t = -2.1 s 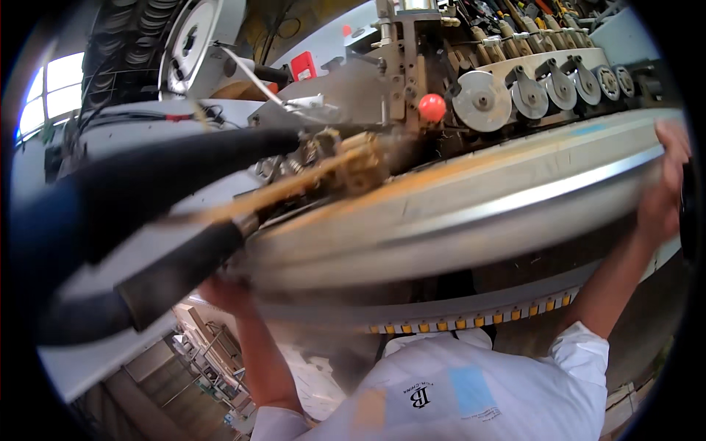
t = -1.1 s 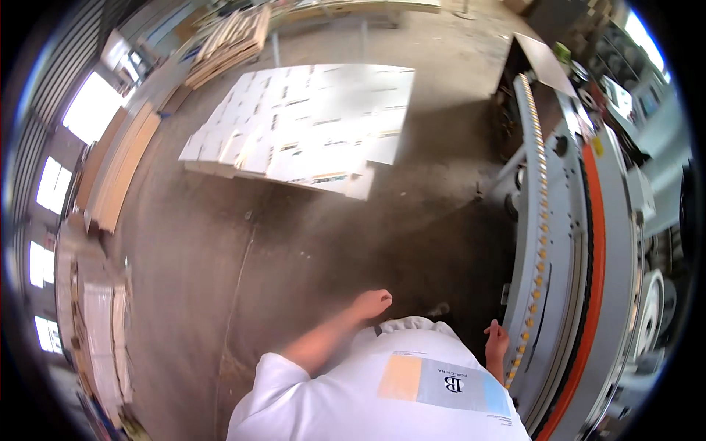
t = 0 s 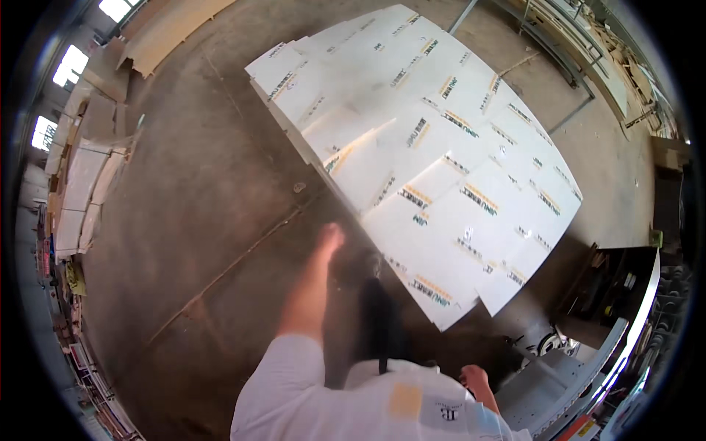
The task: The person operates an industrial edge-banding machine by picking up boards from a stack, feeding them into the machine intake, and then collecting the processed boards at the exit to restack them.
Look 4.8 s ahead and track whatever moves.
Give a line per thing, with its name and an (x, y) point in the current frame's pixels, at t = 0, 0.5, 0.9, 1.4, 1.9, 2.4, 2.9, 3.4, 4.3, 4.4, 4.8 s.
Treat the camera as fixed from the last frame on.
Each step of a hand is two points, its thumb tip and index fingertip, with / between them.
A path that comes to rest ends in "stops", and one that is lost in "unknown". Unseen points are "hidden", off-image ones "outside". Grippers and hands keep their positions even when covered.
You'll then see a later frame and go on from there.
white JIMU board with central sticker: (289, 79) (304, 73) (301, 80) (306, 87) (318, 95) (381, 139) (482, 198) (495, 215) (503, 219) (516, 223) (591, 273)
long narrow white JIMU board: hidden hidden hidden (372, 109) (376, 140) (400, 146) (473, 177) hidden hidden hidden hidden
left hand: (339, 224)/(341, 229) (300, 119)/(291, 128) (304, 122)/(302, 133) (307, 123)/(309, 132) (300, 159)/(301, 165) (361, 226)/(356, 225) (450, 265)/(440, 268) (455, 262)/(445, 265) (461, 268)/(457, 266) (473, 277)/(470, 274) (497, 284)/(503, 284)
right hand: (466, 368)/(462, 370) (452, 338)/(449, 342) (412, 181)/(416, 180) (387, 115)/(397, 110) (393, 163)/(400, 161) (457, 209)/(459, 211) (518, 231)/(518, 230) (511, 303)/(510, 302) (490, 286)/(483, 284) (498, 288)/(491, 286) (542, 306)/(536, 301)

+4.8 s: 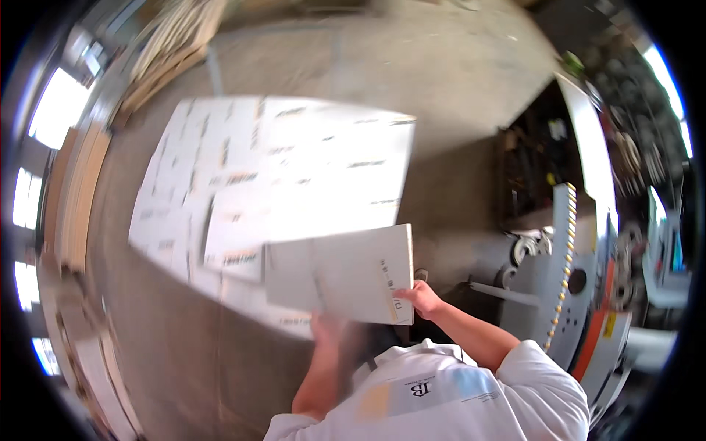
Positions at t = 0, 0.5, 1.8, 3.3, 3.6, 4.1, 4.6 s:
white JIMU board with central sticker: (340, 273) (480, 195) (555, 218) (567, 196) stops
metal air blow gun with long nozzle: hidden hidden (614, 203) (561, 131) (579, 127) (576, 116) (588, 122)
left hand: (324, 305)/(336, 300) (433, 207)/(434, 207) (617, 199)/(616, 201) (567, 127)/(567, 132) (575, 119)/(575, 122) (572, 109)/(573, 112) (583, 119)/(582, 116)
right hand: (396, 293)/(391, 290) (531, 252)/(522, 249) (514, 227)/(500, 222) (515, 175)/(514, 172) stops

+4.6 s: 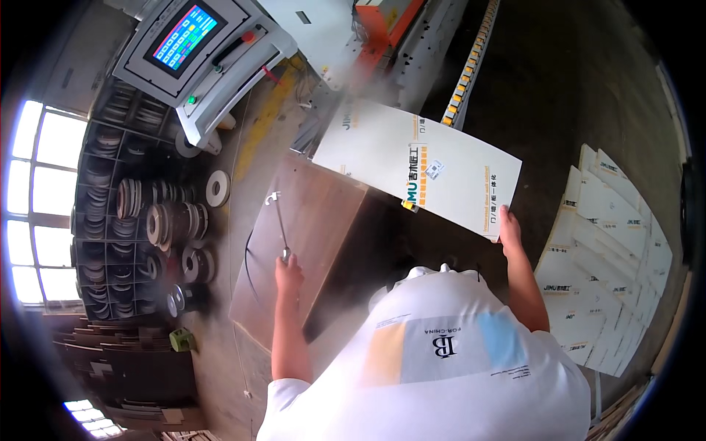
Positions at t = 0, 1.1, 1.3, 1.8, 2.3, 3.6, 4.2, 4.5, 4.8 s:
white JIMU board with central sticker: (421, 165) (414, 155) (418, 149) (439, 106) outside stops
long narrow white JIMU board: hidden hidden hidden hidden hidden (597, 206) (606, 254) (609, 258) (580, 223)
metal air blow gun with long nozzle: (285, 249) (311, 220) (329, 211) (366, 200) hidden (487, 211) (498, 208) (504, 206) (525, 194)
left hand: (295, 256)/(293, 261) (322, 225)/(325, 224) (338, 213)/(339, 212) (374, 200)/(374, 201) (389, 208)/(374, 206) (494, 218)/(479, 220) (503, 222)/(491, 224) (509, 218)/(505, 227) (527, 202)/(530, 208)
right hand: (503, 206)/(496, 212) (492, 194)/(481, 197) (495, 183)/(485, 186) (510, 130)/(499, 136) (515, 129)/(503, 132) (566, 203)/(560, 200) (581, 289)/(579, 286) (586, 301)/(587, 296) (569, 337)/(566, 321)

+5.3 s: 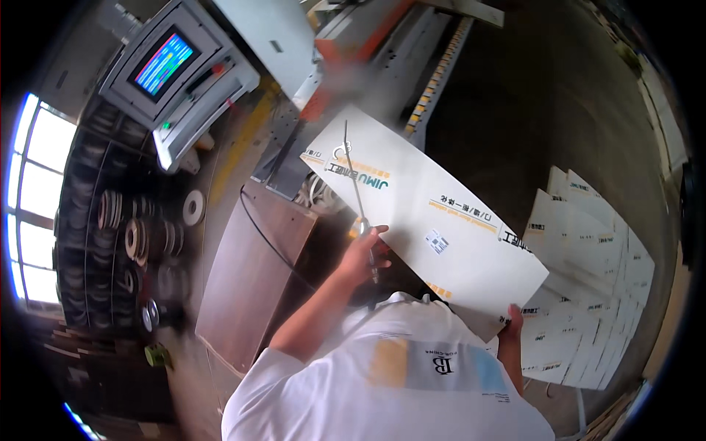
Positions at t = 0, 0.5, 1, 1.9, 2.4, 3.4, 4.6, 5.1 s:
long narrow white JIMU board: (425, 220) (399, 202) (401, 196) (398, 193) (398, 191) (397, 192) (479, 33) (479, 33)
metal air blow gun with long nozzle: (363, 223) (285, 229) (384, 277) (340, 297) (291, 245) (360, 223) (434, 244) (438, 259)
left hand: (375, 230)/(387, 230) (296, 230)/(297, 248) (373, 282)/(366, 284) (334, 304)/(327, 301) (301, 249)/(303, 263) (375, 226)/(375, 219) (443, 252)/(428, 250) (446, 265)/(430, 268)
right hand: (512, 305)/(504, 292) (508, 241)/(504, 236) (507, 235)/(498, 234) (499, 241)/(499, 243) (503, 240)/(502, 243) (489, 238)/(482, 239) (532, 228)/(526, 229) (554, 245)/(566, 250)

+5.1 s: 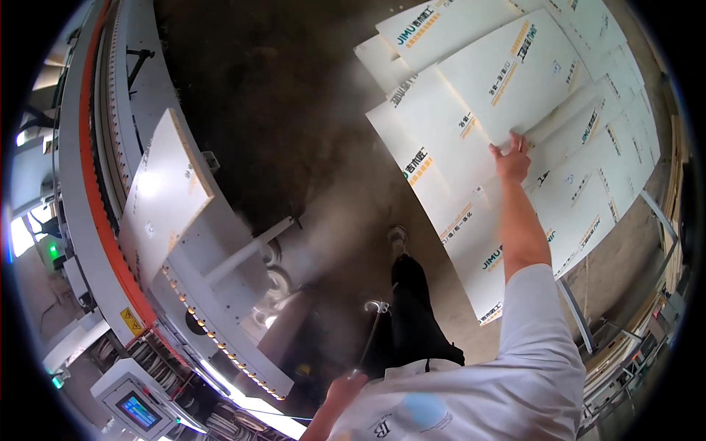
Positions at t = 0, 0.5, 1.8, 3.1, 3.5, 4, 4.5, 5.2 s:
short white JIMU board: (513, 72) (525, 94) (451, 326) (273, 384) (272, 390) (275, 375) (277, 368) (275, 377)
metal air blow gun with long nozzle: (357, 368) (349, 356) (330, 381) (330, 394) (335, 413) (322, 424) (321, 422) (345, 414)
left hand: (363, 376)/(359, 376) (354, 366)/(350, 372) (340, 387)/(345, 387) (325, 401)/(324, 396) (333, 418)/(334, 415) (333, 424)/(337, 422) (327, 421)/(333, 421) (348, 417)/(350, 416)
right hand: (495, 149)/(517, 134) (517, 161)/(522, 160) (516, 345)/(511, 322) (337, 346)/(340, 343) (331, 354)/(337, 343) (339, 354)/(344, 342) (342, 351)/(350, 336) (340, 358)/(347, 346)

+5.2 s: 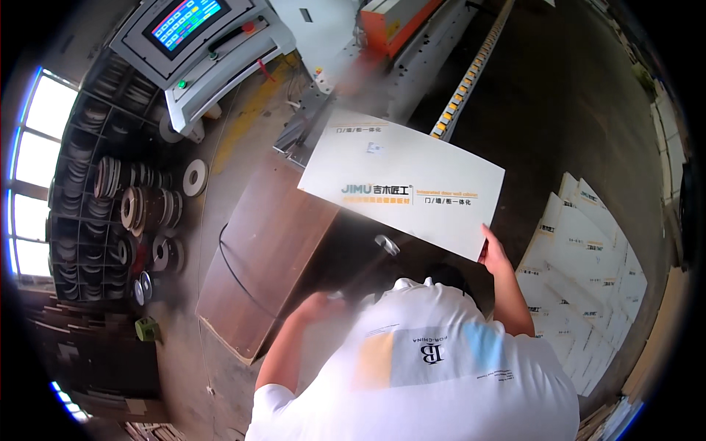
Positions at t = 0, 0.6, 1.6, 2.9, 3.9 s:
short white JIMU board: (405, 180) (404, 155) (597, 84) stops
long white JIMU board: hidden hidden (579, 228) (589, 235) (555, 301)
metal air blow gun with long nozzle: (339, 293) (332, 260) (388, 256) (482, 218) (530, 279)
left hand: (341, 300)/(335, 302) (344, 265)/(341, 276) (392, 267)/(383, 269) (485, 228)/(474, 231) (529, 284)/(523, 290)
right hand: (479, 226)/(471, 229) (459, 206)/(452, 206) (503, 160)/(492, 158) (541, 246)/(537, 246) (488, 368)/(489, 361)

